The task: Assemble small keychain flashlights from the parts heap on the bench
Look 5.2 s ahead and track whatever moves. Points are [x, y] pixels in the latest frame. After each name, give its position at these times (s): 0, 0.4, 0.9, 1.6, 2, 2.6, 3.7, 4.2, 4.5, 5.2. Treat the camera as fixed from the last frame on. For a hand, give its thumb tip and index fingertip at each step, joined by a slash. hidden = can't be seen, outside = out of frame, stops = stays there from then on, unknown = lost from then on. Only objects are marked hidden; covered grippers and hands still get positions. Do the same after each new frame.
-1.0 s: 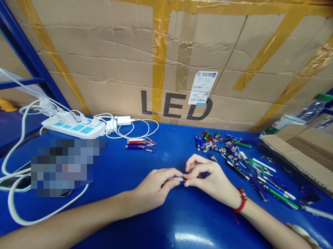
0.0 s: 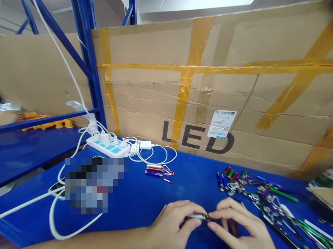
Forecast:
small metal end cap: [207, 218] [207, 216] [207, 215] [207, 216] [207, 216] [207, 217] [207, 217] [205, 217] [208, 225] [204, 220]
left hand: [199, 220]/[210, 219] [199, 218]/[209, 218] [199, 219]/[209, 217] [200, 220]/[207, 218] [201, 220]/[209, 218] [200, 221]/[208, 217] [200, 222]/[207, 216] [198, 218]/[205, 218] [199, 224]/[202, 227] [196, 220]/[199, 228]
right hand: [209, 222]/[208, 220] [209, 218]/[209, 220] [209, 219]/[209, 223] [208, 219]/[205, 215] [208, 218]/[207, 217] [207, 218]/[208, 221] [204, 221]/[216, 234] [207, 223]/[205, 217] [207, 228]/[209, 231] [201, 221]/[212, 232]

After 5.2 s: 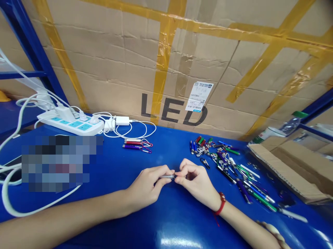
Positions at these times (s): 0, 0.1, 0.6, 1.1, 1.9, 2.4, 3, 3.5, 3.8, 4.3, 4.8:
silver flashlight barrel: [166, 177] [166, 177] [168, 176] [172, 179] [171, 183] [170, 184] [171, 182] [169, 179] stops
small metal end cap: [175, 176] [175, 176] [178, 176] [179, 180] [178, 184] [177, 185] [177, 182] [177, 178] [178, 177] [176, 176] [175, 177]
left hand: [169, 177]/[171, 183] [170, 177]/[171, 182] [173, 179]/[179, 174] [173, 180]/[181, 180] [173, 184]/[180, 190] [171, 184]/[177, 190] [172, 181]/[178, 185] [172, 181]/[180, 177] [172, 180]/[182, 175] [168, 175]/[175, 179] [170, 178]/[178, 179]
right hand: [173, 177]/[180, 183] [173, 176]/[181, 183] [177, 177]/[183, 179] [174, 183]/[182, 172] [182, 183]/[181, 190] [178, 185]/[180, 191] [174, 186]/[186, 190] [175, 180]/[186, 184] [176, 178]/[185, 183] [176, 181]/[179, 176] [179, 182]/[177, 182]

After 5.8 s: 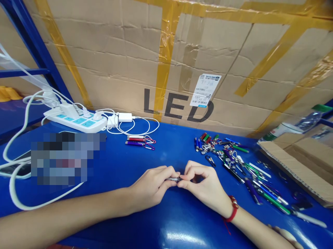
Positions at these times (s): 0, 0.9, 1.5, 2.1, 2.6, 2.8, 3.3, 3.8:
left hand: [173, 179]/[174, 186] [178, 175]/[178, 173] [177, 177]/[178, 174] [179, 179]/[179, 177] [179, 177]/[180, 175] [178, 178]/[180, 176] [178, 177]/[179, 174] [181, 178]/[181, 178]
right hand: [175, 183]/[188, 188] [209, 151]/[213, 152] [234, 144]/[239, 147] [249, 150]/[262, 163] [241, 152]/[252, 156] [245, 165]/[253, 166] [240, 165]/[235, 156] [222, 149]/[218, 145]

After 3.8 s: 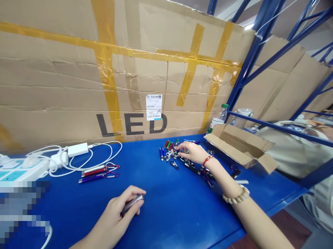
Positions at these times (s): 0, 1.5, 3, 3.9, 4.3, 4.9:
silver flashlight barrel: [133, 203] [134, 204] [133, 204] [130, 199] [131, 196] [127, 192]
small metal end cap: hidden hidden hidden [151, 166] [142, 179] [140, 179]
left hand: [142, 198]/[145, 197] [141, 201]/[145, 198] [139, 206]/[144, 197] [135, 198]/[139, 192] [135, 197]/[141, 193] [130, 190]/[137, 187]
right hand: [179, 153]/[177, 150] [174, 152]/[175, 153] [168, 158]/[168, 158] [153, 168]/[150, 166] [145, 181]/[143, 179] [140, 177]/[139, 178]

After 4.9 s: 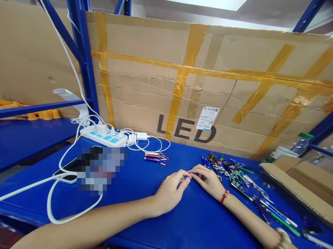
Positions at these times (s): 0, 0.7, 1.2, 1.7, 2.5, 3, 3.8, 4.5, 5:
silver flashlight barrel: [184, 178] [185, 177] [190, 186] [188, 181] [186, 181] [185, 184] [182, 184] [183, 180] [184, 179]
small metal end cap: [189, 174] [191, 175] [196, 186] [193, 180] [190, 180] [192, 183] [189, 181] [189, 177] [191, 177]
left hand: [188, 178]/[191, 179] [188, 176]/[192, 179] [191, 185]/[197, 190] [190, 182]/[196, 180] [188, 181]/[192, 186] [187, 184]/[192, 187] [189, 186]/[189, 185] [189, 180]/[191, 182] [190, 180]/[188, 188]
right hand: [191, 173]/[187, 174] [194, 175]/[192, 175] [196, 190]/[198, 186] [193, 183]/[199, 185] [194, 181]/[192, 186] [192, 183]/[195, 188] [189, 181]/[194, 185] [191, 177]/[188, 176] [193, 180]/[188, 176]

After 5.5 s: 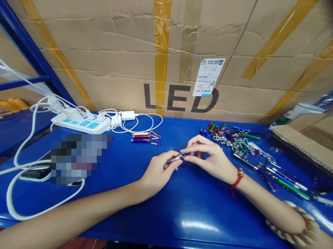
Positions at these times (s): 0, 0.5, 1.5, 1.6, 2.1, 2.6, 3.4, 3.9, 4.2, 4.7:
silver flashlight barrel: [174, 159] [177, 159] [177, 165] [177, 164] [174, 160] [178, 163] [179, 165] [181, 171] [180, 164] [178, 162]
small metal end cap: [183, 156] [183, 157] [183, 164] [183, 164] [182, 159] [185, 162] [187, 166] [188, 173] [185, 164] [183, 162]
left hand: [180, 160]/[183, 162] [177, 160]/[183, 162] [180, 164]/[187, 168] [179, 163]/[187, 165] [179, 161]/[187, 158] [179, 163]/[186, 165] [181, 166]/[183, 169] [183, 171]/[189, 176] [181, 166]/[187, 166] [180, 163]/[187, 165]
right hand: [186, 158]/[181, 152] [186, 160]/[184, 160] [184, 165]/[189, 168] [184, 164]/[189, 169] [184, 160]/[185, 161] [185, 164]/[188, 164] [187, 171]/[191, 163] [187, 179]/[192, 161] [184, 171]/[189, 157] [189, 165]/[184, 162]

